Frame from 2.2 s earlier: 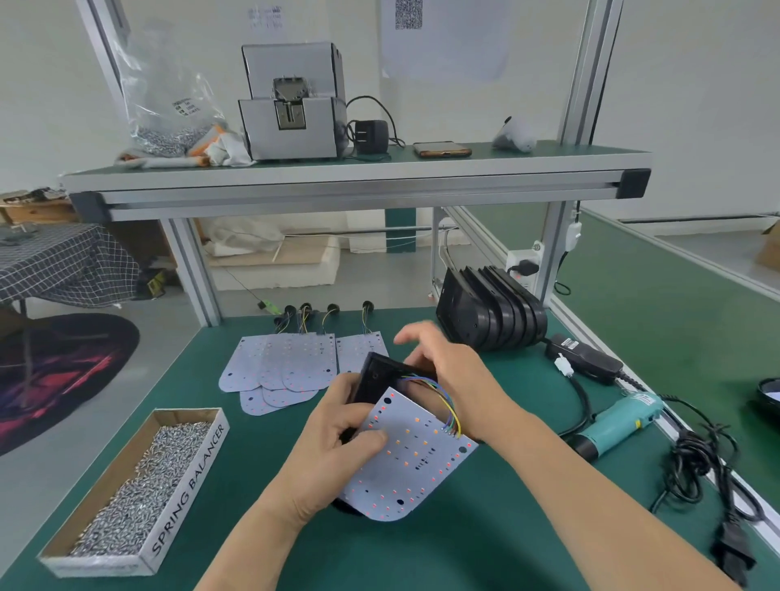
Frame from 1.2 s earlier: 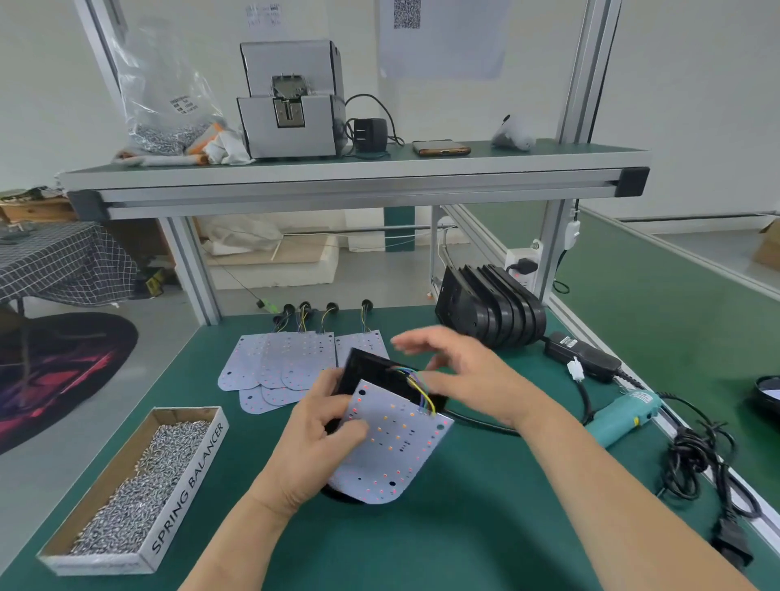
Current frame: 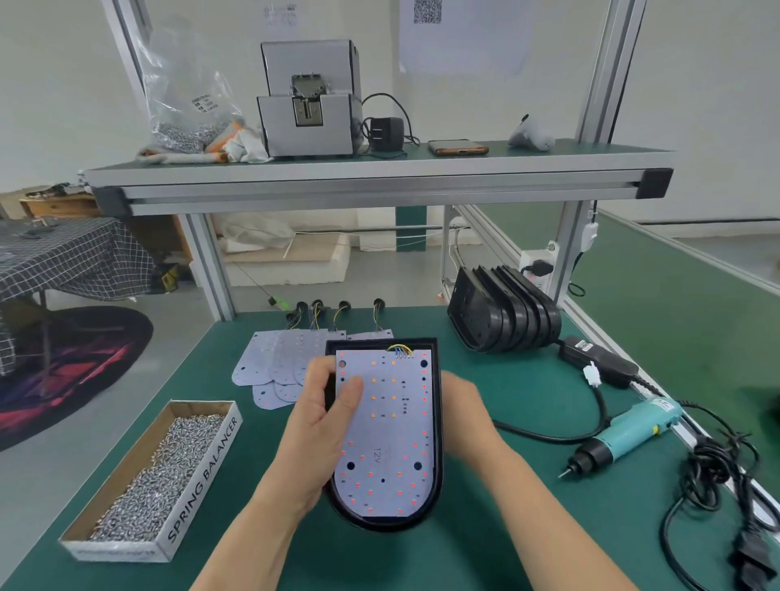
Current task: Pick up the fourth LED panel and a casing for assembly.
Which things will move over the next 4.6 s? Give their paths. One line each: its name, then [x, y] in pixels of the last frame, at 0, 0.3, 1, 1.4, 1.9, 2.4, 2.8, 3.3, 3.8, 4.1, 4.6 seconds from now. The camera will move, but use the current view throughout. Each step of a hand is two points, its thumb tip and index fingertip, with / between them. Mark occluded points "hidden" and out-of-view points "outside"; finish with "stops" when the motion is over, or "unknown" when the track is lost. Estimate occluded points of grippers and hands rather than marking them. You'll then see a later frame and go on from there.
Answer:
white LED panel with cable: [384, 431] [389, 438] [396, 455] [397, 468] [399, 452] hidden hidden hidden hidden hidden hidden
black plastic casing: [384, 435] [389, 439] [394, 458] [396, 471] [399, 456] [374, 432] [364, 486] [355, 455] [351, 507] [346, 510] [381, 491]
left hand: [360, 379]/[364, 375] [363, 382]/[344, 337] [377, 390]/[371, 369] [399, 405]/[377, 374] [402, 396]/[380, 374] [355, 424]/[357, 398] [352, 431]/[342, 419] [317, 443]/[324, 413] [362, 443]/[379, 425] [341, 439]/[347, 455] [365, 450]/[371, 438]
right hand: [423, 398]/[410, 406] [430, 368]/[441, 336] [470, 367]/[446, 349] [404, 409]/[406, 417] [432, 391]/[430, 390] [440, 408]/[418, 376] [389, 442]/[375, 415] [389, 407]/[390, 422] [364, 442]/[351, 433] [351, 427]/[350, 438] [391, 399]/[384, 402]

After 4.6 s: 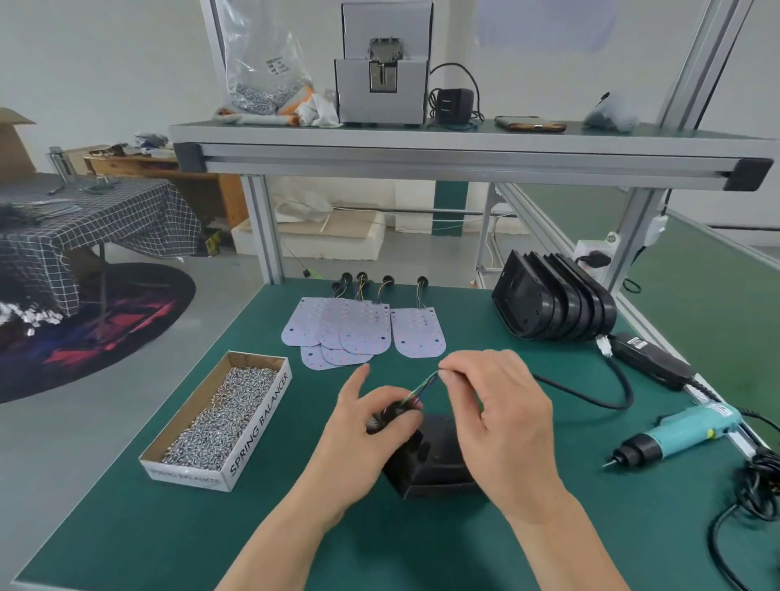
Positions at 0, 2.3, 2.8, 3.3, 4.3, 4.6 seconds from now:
black plastic casing: [433, 453] hidden hidden [430, 424] stops
right hand: [453, 367]/[446, 369] [462, 360]/[451, 331] [484, 358]/[456, 340] [475, 370]/[453, 369] [472, 414]/[471, 428] [471, 414]/[471, 426]

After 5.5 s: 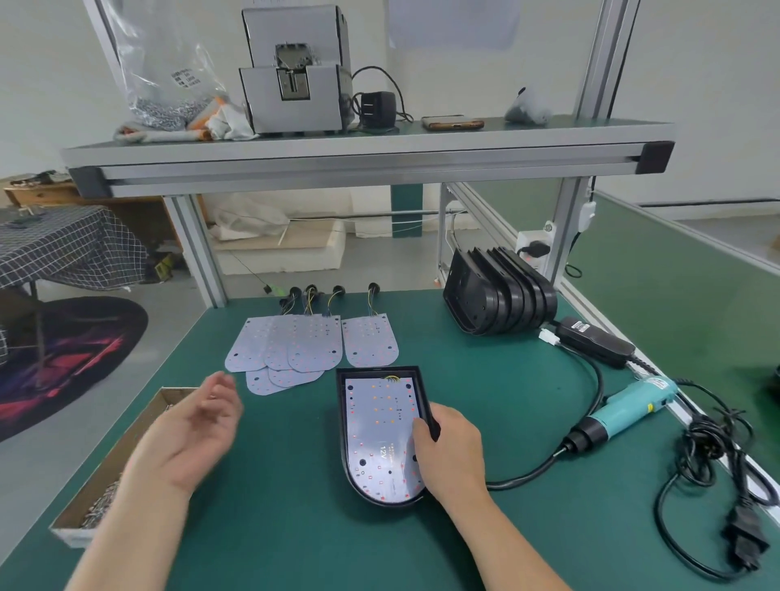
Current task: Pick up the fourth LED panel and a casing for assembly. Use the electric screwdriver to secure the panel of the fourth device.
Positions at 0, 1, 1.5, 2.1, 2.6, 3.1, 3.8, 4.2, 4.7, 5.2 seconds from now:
teal electric screwdriver: [623, 413] [624, 414] [632, 391] [510, 313] [491, 311] [491, 314] [489, 316] [472, 312] [478, 311] [490, 322]
left hand: [224, 377]/[225, 370] [415, 407]/[417, 404] [409, 402]/[412, 402] [404, 394]/[409, 399] [401, 394]/[405, 399] [400, 394]/[404, 398] [396, 395]/[400, 398] [394, 390]/[398, 391] [396, 391]/[400, 391] [396, 397]/[403, 388]
right hand: [423, 421]/[419, 435] [582, 396]/[649, 398] [603, 382]/[606, 374] [482, 284]/[499, 291] [461, 288]/[472, 300] [462, 290]/[475, 303] [463, 293]/[474, 308] [441, 290]/[441, 303] [449, 291]/[452, 305] [469, 293]/[477, 311]

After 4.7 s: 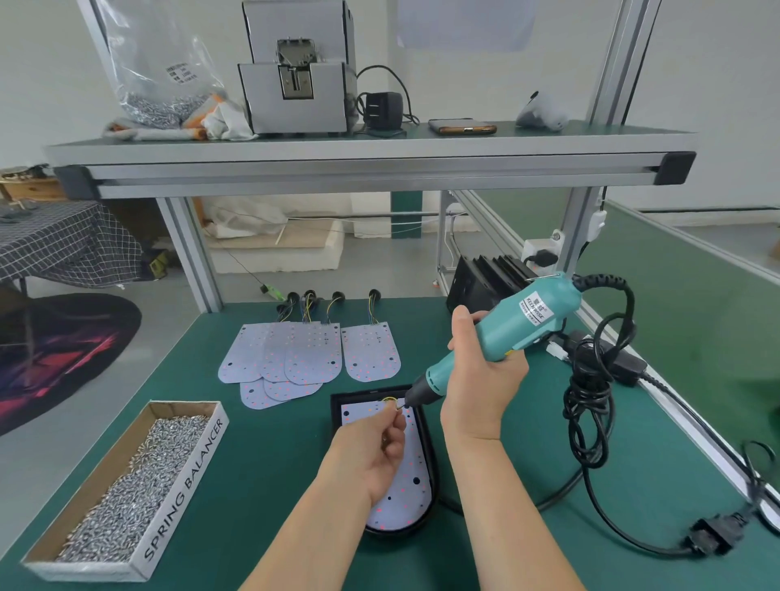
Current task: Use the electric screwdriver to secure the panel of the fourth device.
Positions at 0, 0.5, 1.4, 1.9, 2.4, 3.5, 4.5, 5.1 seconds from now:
black plastic casing: [386, 459] [386, 459] [377, 461] [402, 461] [403, 463] [400, 459] stops
teal electric screwdriver: [496, 336] [506, 344] [537, 334] [498, 319] [478, 326] [507, 333] [532, 397] [538, 396]
left hand: [399, 409]/[404, 409] [399, 416]/[407, 407] [345, 408]/[338, 417] [382, 423]/[367, 436] [383, 427]/[375, 429] [383, 419]/[371, 435] [366, 456]/[372, 463] [389, 486]/[390, 480]
right hand: [460, 309]/[463, 324] [480, 309]/[489, 328] [508, 301]/[517, 318] [462, 298]/[470, 317] [445, 310]/[454, 335] [471, 307]/[477, 322] [521, 357]/[510, 386] [518, 361]/[517, 384]

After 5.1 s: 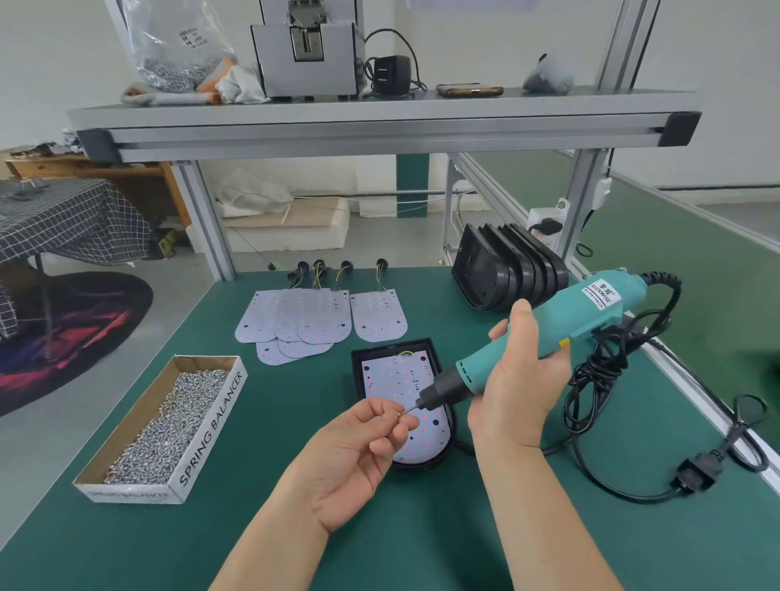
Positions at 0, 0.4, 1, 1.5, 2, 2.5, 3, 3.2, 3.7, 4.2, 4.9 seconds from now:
teal electric screwdriver: [536, 336] [540, 337] [546, 333] [486, 334] [471, 333] [462, 334] [524, 340] [526, 346] [544, 339] stops
left hand: [399, 419]/[399, 415] [408, 420]/[406, 415] [339, 382]/[344, 406] [395, 403]/[388, 403] [401, 400]/[388, 404] [401, 399]/[391, 403] [344, 389]/[350, 389] [341, 394]/[350, 380] [397, 396]/[409, 395] [408, 414]/[416, 403] [408, 412]/[412, 401]
right hand: [518, 305]/[517, 327] [521, 309]/[519, 332] [527, 305]/[528, 326] [453, 317]/[462, 330] [438, 322]/[447, 334] [426, 323]/[441, 345] [501, 307]/[501, 328] [515, 310]/[514, 334] [536, 298]/[531, 318] [540, 302]/[536, 324] [528, 303]/[527, 321]

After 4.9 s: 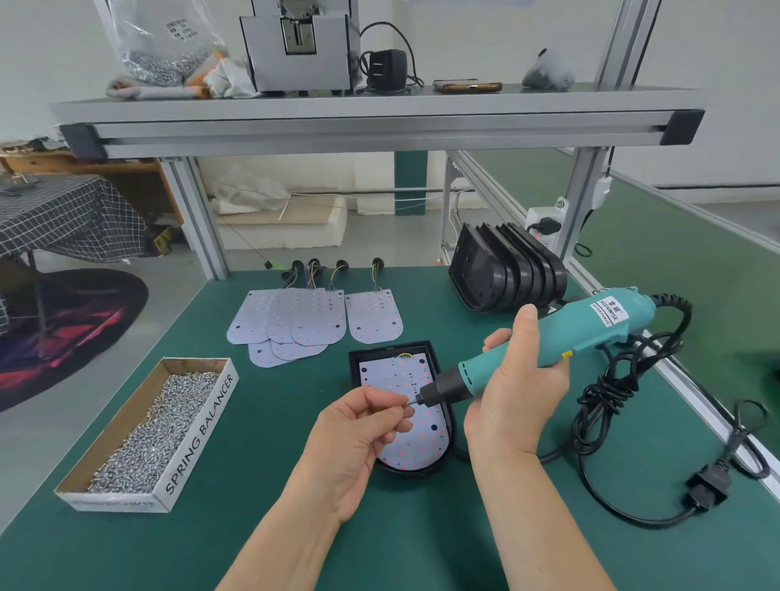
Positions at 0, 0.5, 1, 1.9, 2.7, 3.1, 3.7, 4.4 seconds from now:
teal electric screwdriver: [540, 345] [526, 319] [446, 282] [400, 276] [401, 278] [403, 281] [412, 292] [417, 271]
left hand: [401, 418]/[405, 407] [350, 373]/[340, 394] [385, 390]/[371, 401] [386, 388]/[376, 402] [386, 389]/[378, 402] [386, 388]/[376, 403] [388, 387]/[377, 402] [387, 387]/[382, 398]
right hand: [526, 307]/[525, 325] [507, 286]/[506, 311] [418, 262]/[425, 277] [370, 266]/[387, 286] [370, 272]/[388, 291] [368, 273]/[381, 287] [377, 283]/[387, 300] [378, 262]/[385, 278]

